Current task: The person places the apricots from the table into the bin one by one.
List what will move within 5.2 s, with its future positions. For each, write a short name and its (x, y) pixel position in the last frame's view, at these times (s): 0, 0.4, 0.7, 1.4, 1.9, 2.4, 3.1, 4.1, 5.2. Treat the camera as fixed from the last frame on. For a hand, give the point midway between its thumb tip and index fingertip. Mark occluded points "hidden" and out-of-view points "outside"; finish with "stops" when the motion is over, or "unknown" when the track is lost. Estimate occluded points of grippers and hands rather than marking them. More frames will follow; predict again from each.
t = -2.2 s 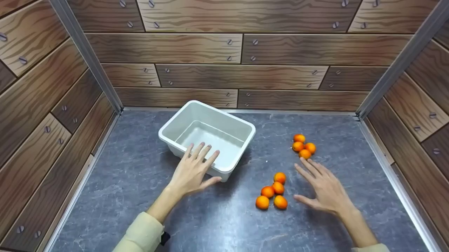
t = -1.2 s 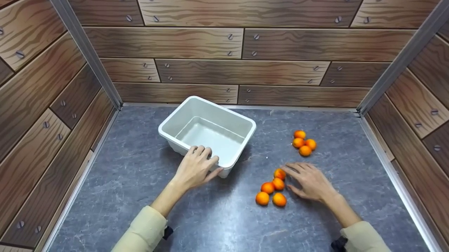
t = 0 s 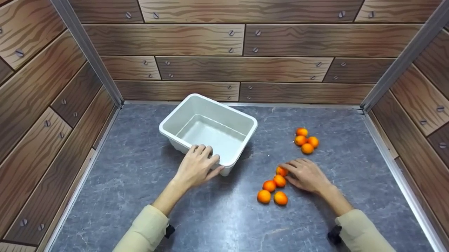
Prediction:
small orange apricot: (282, 171) (282, 166) (278, 160) (271, 149) (265, 142) (250, 136) (233, 136) (213, 155) (213, 155)
right hand: (287, 174) (287, 169) (284, 163) (277, 153) (270, 145) (257, 139) (240, 139) (251, 139) (268, 163)

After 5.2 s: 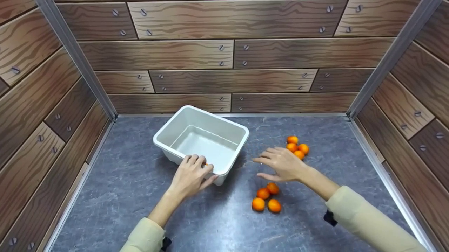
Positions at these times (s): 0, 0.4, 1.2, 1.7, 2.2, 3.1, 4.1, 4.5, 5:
small orange apricot: (258, 204) (258, 204) (258, 204) (258, 205) (257, 205) (254, 203) (252, 177) (248, 166) (242, 154)
right hand: (261, 170) (264, 183) (262, 204) (260, 207) (260, 207) (257, 205) (254, 178) (251, 168) (244, 157)

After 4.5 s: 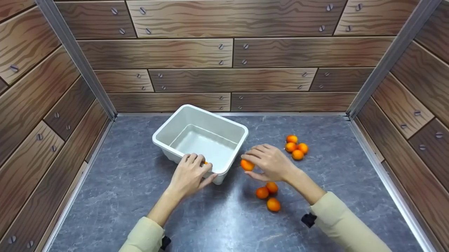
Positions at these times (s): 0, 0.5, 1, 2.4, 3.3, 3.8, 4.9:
small orange apricot: (247, 165) (240, 153) (232, 147) (217, 166) stops
right hand: (250, 167) (243, 156) (234, 151) (222, 152) (234, 154) (245, 162) (263, 189)

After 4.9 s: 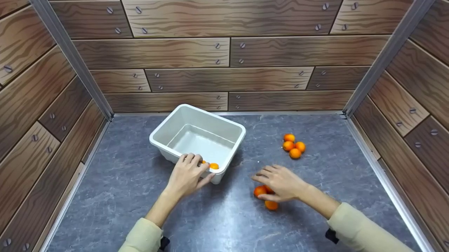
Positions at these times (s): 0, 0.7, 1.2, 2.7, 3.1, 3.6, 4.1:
small orange apricot: (260, 191) (259, 192) (260, 192) (253, 184) (253, 172) (254, 161) (251, 154)
right hand: (261, 188) (263, 195) (263, 193) (256, 186) (256, 175) (257, 164) (253, 157)

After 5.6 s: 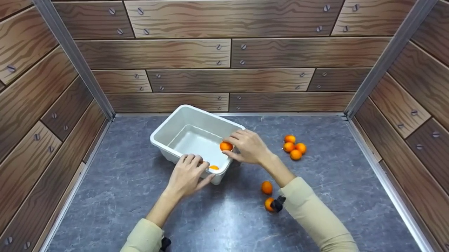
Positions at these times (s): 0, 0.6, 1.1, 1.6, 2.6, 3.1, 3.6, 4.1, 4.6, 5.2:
small orange apricot: (227, 146) (191, 143) stops
small orange apricot: (271, 204) (271, 204) (271, 204) (271, 204) (271, 204) (271, 204) (271, 204) (271, 206) (269, 207) (264, 198)
right hand: (230, 150) (229, 151) (236, 154) (245, 165) (269, 192) (274, 202) (275, 205) (275, 208) (272, 209) (267, 201)

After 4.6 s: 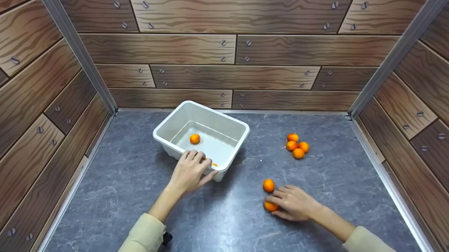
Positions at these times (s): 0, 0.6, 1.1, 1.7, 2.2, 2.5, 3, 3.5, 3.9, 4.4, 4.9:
small orange apricot: (271, 205) (266, 196) (260, 187) (252, 175) (246, 163) (244, 155) (236, 147) (227, 143) (224, 142) (220, 159) (220, 159)
right hand: (274, 207) (269, 199) (262, 190) (255, 178) (250, 166) (248, 159) (240, 151) (231, 147) (228, 147) (227, 146) (232, 146)

